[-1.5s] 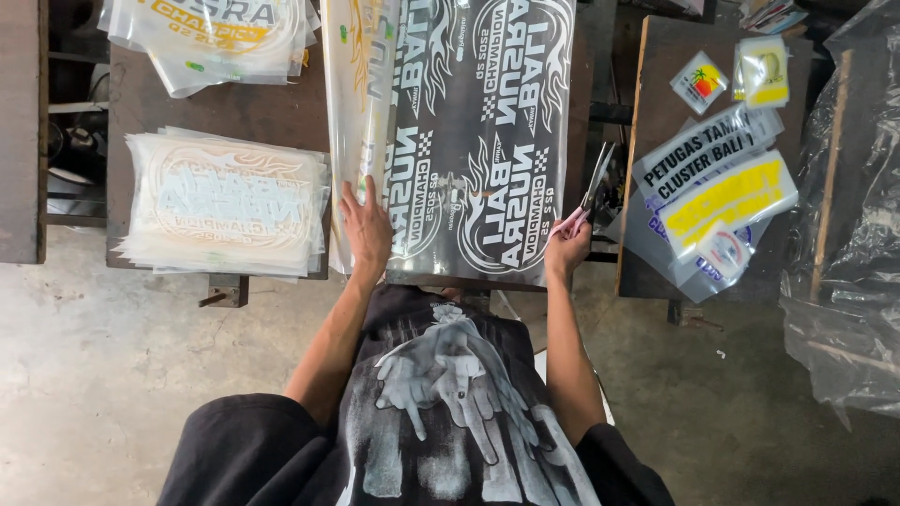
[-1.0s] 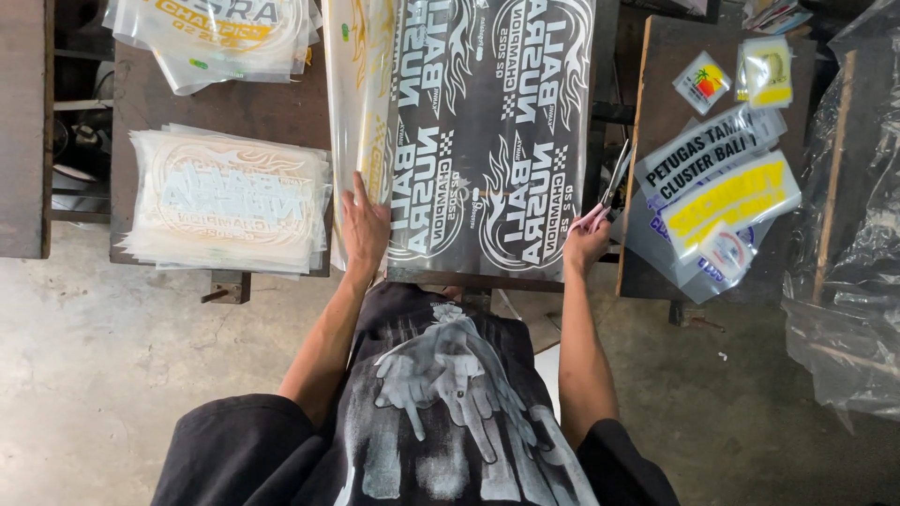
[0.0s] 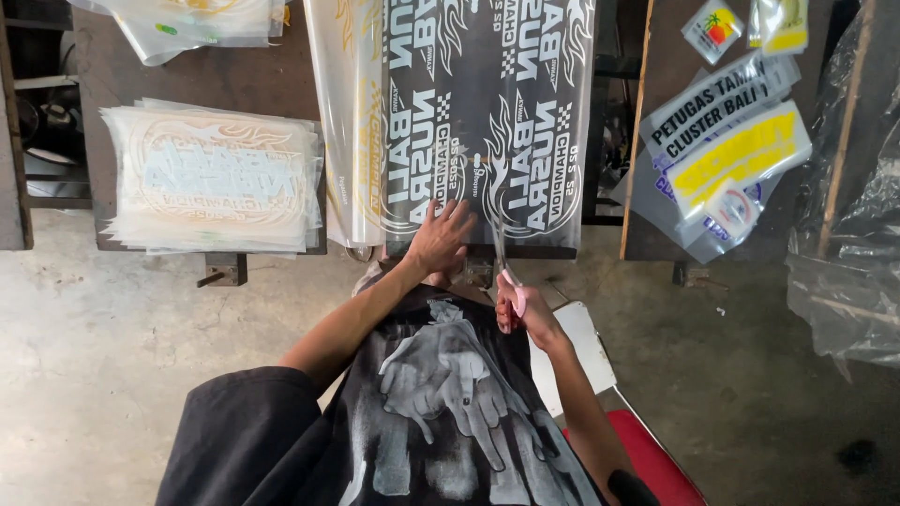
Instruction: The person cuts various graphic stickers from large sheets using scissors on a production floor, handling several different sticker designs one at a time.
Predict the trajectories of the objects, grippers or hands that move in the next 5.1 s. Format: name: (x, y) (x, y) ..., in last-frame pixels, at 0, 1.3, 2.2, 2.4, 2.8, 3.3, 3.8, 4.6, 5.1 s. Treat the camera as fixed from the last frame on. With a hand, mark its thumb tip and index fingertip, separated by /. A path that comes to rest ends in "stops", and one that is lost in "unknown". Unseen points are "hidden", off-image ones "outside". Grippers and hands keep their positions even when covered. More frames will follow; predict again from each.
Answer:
pink-handled scissors: (505, 277) (481, 283) (484, 279) (492, 282) (480, 269) (476, 268) (477, 260) (471, 245) (474, 234)
rolled clear sheet of Bali Nusra prints: (457, 119) (473, 81) (470, 85) (473, 79) (472, 81) (473, 83) (473, 94) (469, 86) (468, 86)
left hand: (461, 252)/(473, 219) (458, 238)/(458, 235) (459, 225)/(463, 229) (465, 222)/(465, 224) (461, 225)/(461, 226) (462, 223)/(461, 226) (468, 230)/(465, 237) (463, 230)/(459, 240) (468, 229)/(462, 244)
right hand: (495, 274)/(497, 304) (472, 288)/(480, 315) (474, 282)/(481, 313) (481, 282)/(479, 313) (466, 271)/(469, 298) (459, 277)/(466, 300) (460, 263)/(469, 288) (454, 246)/(461, 276) (458, 231)/(465, 269)

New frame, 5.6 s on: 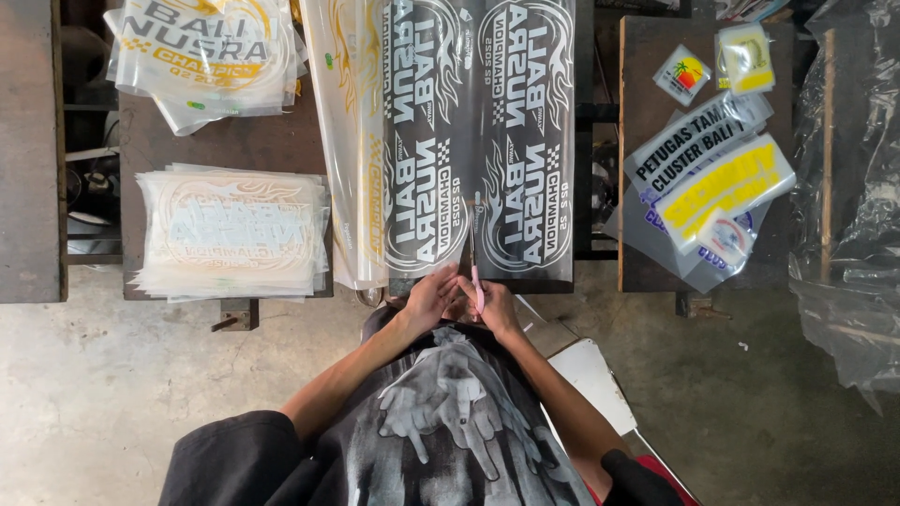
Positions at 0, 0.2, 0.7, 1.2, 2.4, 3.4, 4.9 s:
pink-handled scissors: (475, 273) (477, 271) (474, 259) (475, 244) (470, 201) (469, 184) (469, 156)
rolled clear sheet of Bali Nusra prints: (458, 141) (458, 140) (455, 142) (455, 146) (435, 147) (438, 148) (437, 135)
left hand: (455, 261)/(456, 268) (446, 252)/(455, 257) (450, 260)/(457, 269) (451, 264)/(457, 275) (448, 273)/(453, 287) (457, 179)/(443, 182) (464, 159)/(462, 164)
right hand: (457, 278)/(470, 301) (458, 280)/(472, 301) (459, 267)/(472, 290) (459, 248)/(471, 274) (450, 202)/(465, 226) (455, 197)/(469, 210) (453, 166)/(464, 181)

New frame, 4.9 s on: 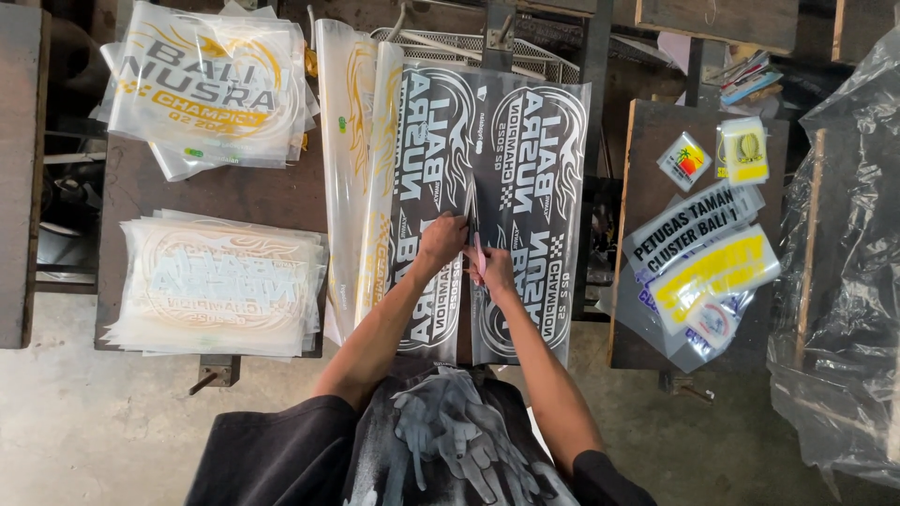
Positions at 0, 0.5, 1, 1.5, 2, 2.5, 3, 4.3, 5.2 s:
pink-handled scissors: (477, 239) (469, 233) (473, 223) (475, 215) (476, 211) (474, 206) (472, 200) (473, 178) (478, 161)
rolled clear sheet of Bali Nusra prints: (443, 201) (438, 202) (435, 200) (435, 200) (436, 198) (435, 197) (430, 195) (425, 190) (425, 181)
right hand: (460, 247)/(470, 263) (456, 240)/(464, 256) (460, 232)/(466, 249) (463, 223)/(467, 240) (459, 215)/(466, 234) (455, 210)/(464, 228) (453, 202)/(462, 223) (453, 175)/(463, 198) (455, 157)/(468, 181)

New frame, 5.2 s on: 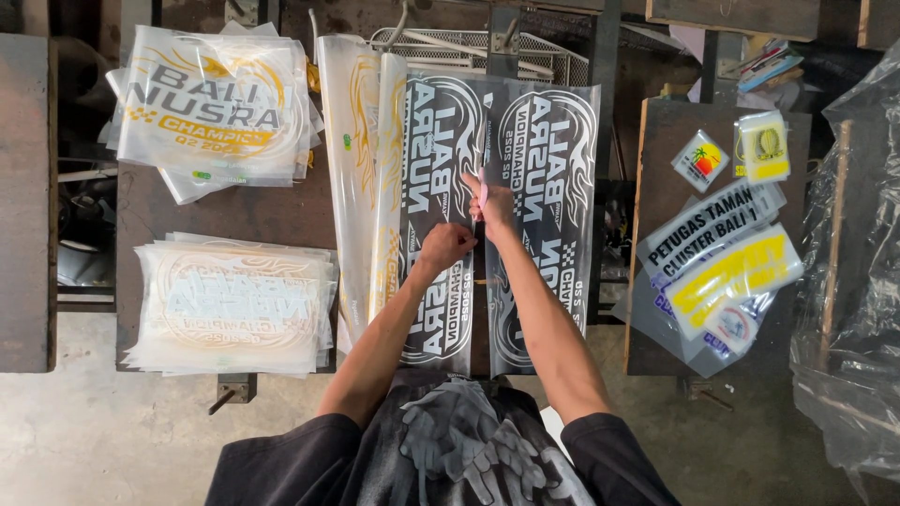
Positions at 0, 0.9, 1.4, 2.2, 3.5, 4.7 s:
pink-handled scissors: (484, 176) (487, 137) (503, 146) (578, 340) (578, 337) (554, 347)
rolled clear sheet of Bali Nusra prints: (429, 211) (429, 206) (430, 213) (443, 279) stops
clear Bali Nusra sticker with white print: hidden hidden (566, 152) (563, 178) (417, 205) (420, 200)
clear Bali Nusra sticker with white print: hidden hidden (527, 304) (542, 307) (535, 280) (536, 276)
left hand: (476, 241)/(471, 244) (477, 242)/(472, 245) (482, 246)/(470, 249) (496, 276)/(502, 276) (502, 311)/(495, 311) (346, 424)/(333, 425)
right hand: (460, 173)/(474, 196) (464, 140)/(478, 162) (478, 169)/(498, 186) (556, 342)/(561, 349) (564, 361)/(587, 349) (541, 363)/(559, 356)

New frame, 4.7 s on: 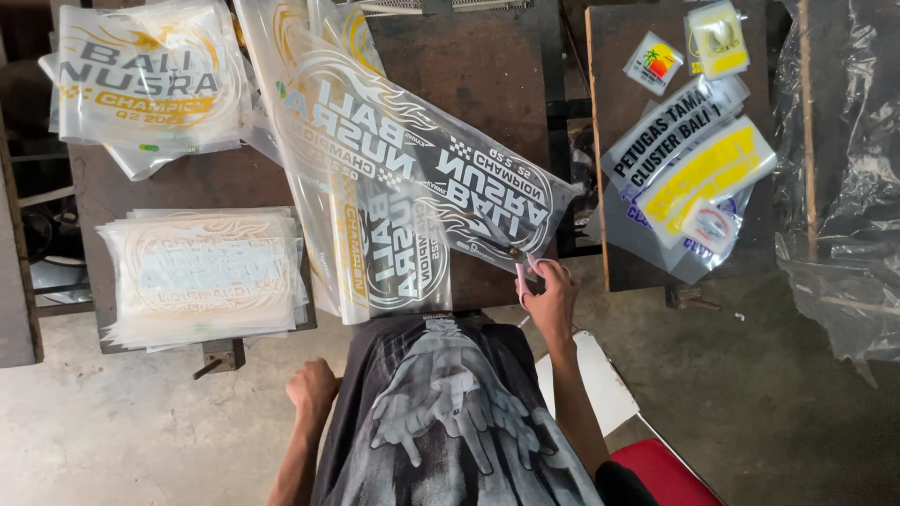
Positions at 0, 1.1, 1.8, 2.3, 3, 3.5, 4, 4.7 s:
pink-handled scissors: (525, 264) (471, 284) (467, 279) (466, 275) (469, 259) (465, 256) (467, 251) (465, 242)
clear Bali Nusra sticker with white print: (359, 126) (383, 166) (386, 177) (385, 176) (388, 189) stops
clear Bali Nusra sticker with white print: (498, 200) (530, 180) (532, 188) (532, 187) (535, 188) (534, 183) (535, 185) (535, 177)
left hand: (338, 378)/(325, 380) (446, 220)/(450, 215) (453, 230)/(452, 233) (454, 232)/(453, 235) (463, 237)/(461, 242) (461, 235)/(458, 239) (448, 224)/(455, 234) (446, 223)/(452, 240)
right hand: (514, 283)/(530, 272) (456, 283)/(460, 309) (448, 279)/(457, 305) (448, 280)/(462, 303) (452, 261)/(463, 284) (449, 261)/(459, 282) (447, 250)/(458, 273) (446, 239)/(453, 262)

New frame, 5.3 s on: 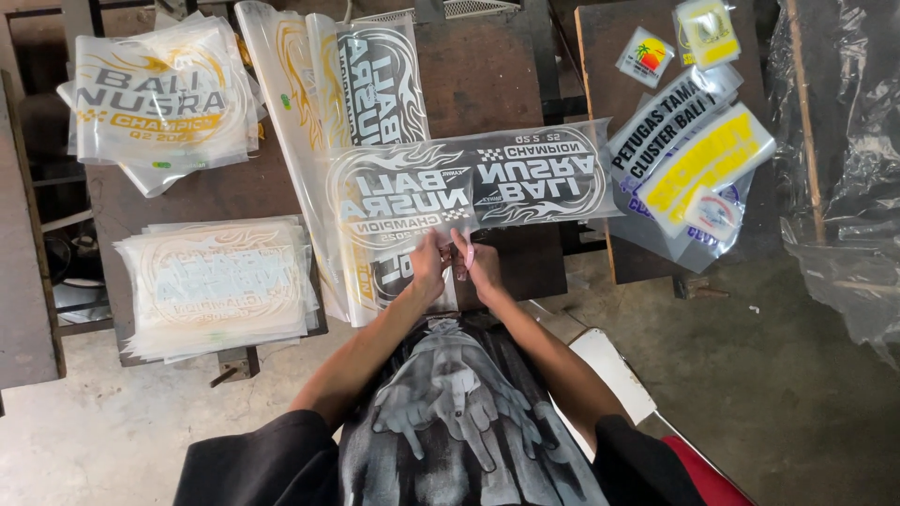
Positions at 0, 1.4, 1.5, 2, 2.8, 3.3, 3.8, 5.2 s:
pink-handled scissors: (468, 240) (481, 219) (485, 217) (490, 216) (482, 215) (474, 207) (466, 200) (611, 181)
clear Bali Nusra sticker with white print: (399, 197) (399, 201) (399, 203) (391, 195) (385, 191) (383, 199) (380, 200) (532, 181)
left hand: (433, 230)/(445, 243) (432, 234)/(445, 257) (433, 232)/(439, 258) (423, 231)/(430, 242) (414, 232)/(418, 230) (417, 238)/(420, 238) (413, 242)/(416, 241) (492, 229)/(486, 227)
right hand: (449, 231)/(458, 259) (463, 218)/(477, 243) (467, 215)/(483, 241) (472, 215)/(491, 239) (463, 219)/(484, 241) (453, 208)/(472, 232) (445, 203)/(466, 227) (605, 195)/(610, 196)

